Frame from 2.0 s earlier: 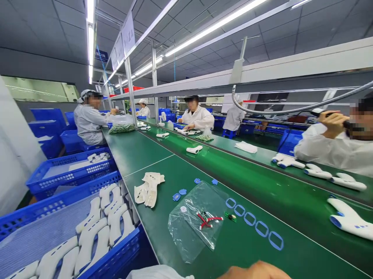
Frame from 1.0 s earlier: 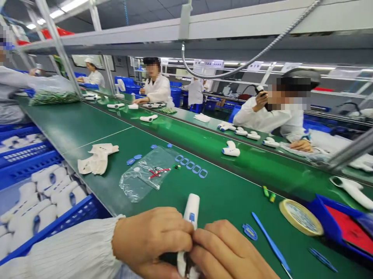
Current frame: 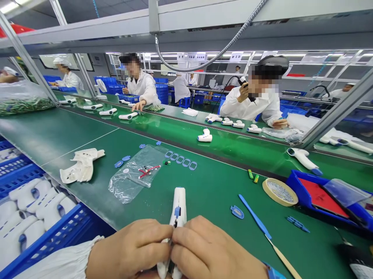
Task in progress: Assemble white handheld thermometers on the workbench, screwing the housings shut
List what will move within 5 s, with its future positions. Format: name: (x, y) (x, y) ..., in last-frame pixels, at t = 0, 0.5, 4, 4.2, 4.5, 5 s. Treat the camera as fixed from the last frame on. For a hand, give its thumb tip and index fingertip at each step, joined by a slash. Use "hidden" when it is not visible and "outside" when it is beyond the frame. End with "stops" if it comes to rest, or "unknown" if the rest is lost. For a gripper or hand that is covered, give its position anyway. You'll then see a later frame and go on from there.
white thermometer body with blue trim and electronics: (178, 229) (175, 229) hidden (172, 189) (188, 193) (185, 199)
original white housing half: (165, 256) (163, 260) (119, 140) stops
left hand: (170, 276)/(174, 262) (159, 277)/(162, 273) unknown
right hand: (178, 247)/(178, 255) (169, 272)/(171, 268) unknown

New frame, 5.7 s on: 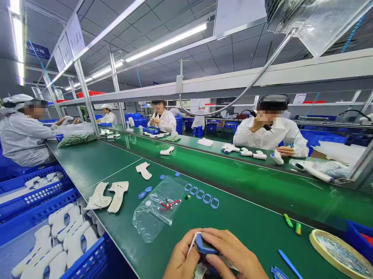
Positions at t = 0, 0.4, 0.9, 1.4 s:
white thermometer body with blue trim and electronics: (205, 250) (201, 248) (202, 245) (204, 241)
left hand: (202, 239)/(209, 233) (201, 235)/(206, 226) (205, 244)/(209, 228) (201, 225)/(206, 227)
right hand: (210, 255)/(199, 235) (214, 253)/(203, 237) (215, 244)/(204, 231) (210, 243)/(206, 222)

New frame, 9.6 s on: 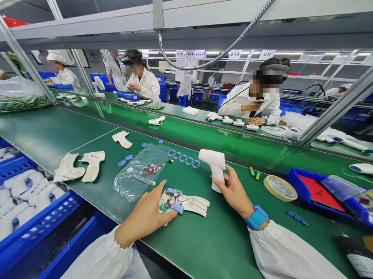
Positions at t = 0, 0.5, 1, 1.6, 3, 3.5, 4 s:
white thermometer body with blue trim and electronics: (182, 203) (165, 199) (182, 206) (179, 205) (193, 199) (209, 181) (196, 179)
replacement white housing half: (214, 165) (185, 203) (182, 214) (177, 212) (191, 204) (193, 192) (194, 183)
left hand: (174, 209)/(166, 181) (168, 204)/(173, 187) (172, 200)/(182, 194) (180, 216)/(180, 194) (190, 201)/(190, 187) (228, 165)/(252, 174) (194, 185)/(185, 184)
right hand: (213, 176)/(219, 165) (196, 215)/(195, 191) (192, 220)/(189, 200) (191, 213)/(189, 199) (200, 183)/(194, 186) unknown

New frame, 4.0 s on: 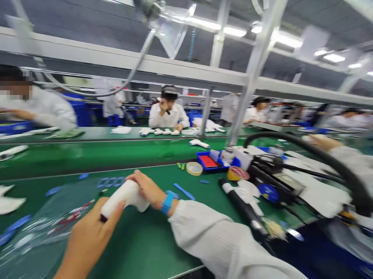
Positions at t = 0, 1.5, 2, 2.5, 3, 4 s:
white thermometer body with blue trim and electronics: (125, 195) (95, 214) (101, 214) (115, 207) (121, 208) (86, 249)
replacement white housing half: (124, 199) (95, 218) (101, 219) (116, 211) (124, 209) (94, 238)
blue battery cover: hidden (108, 207) (109, 206) (130, 193) (141, 188) outside
left hand: (122, 202)/(115, 207) (111, 216)/(111, 204) (114, 217)/(115, 203) (122, 215)/(123, 200) (123, 217)/(123, 209) (83, 193)/(91, 222)
right hand: (133, 168)/(124, 186) (109, 205)/(108, 205) (111, 201)/(107, 201) (119, 198)/(114, 193) (115, 209)/(118, 201) outside

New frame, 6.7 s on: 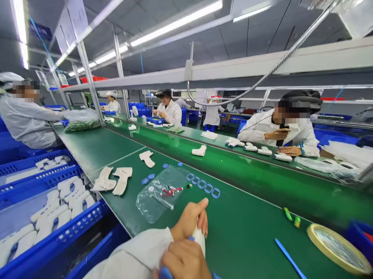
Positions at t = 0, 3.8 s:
left hand: (207, 197)/(198, 225) (236, 211)/(226, 224)

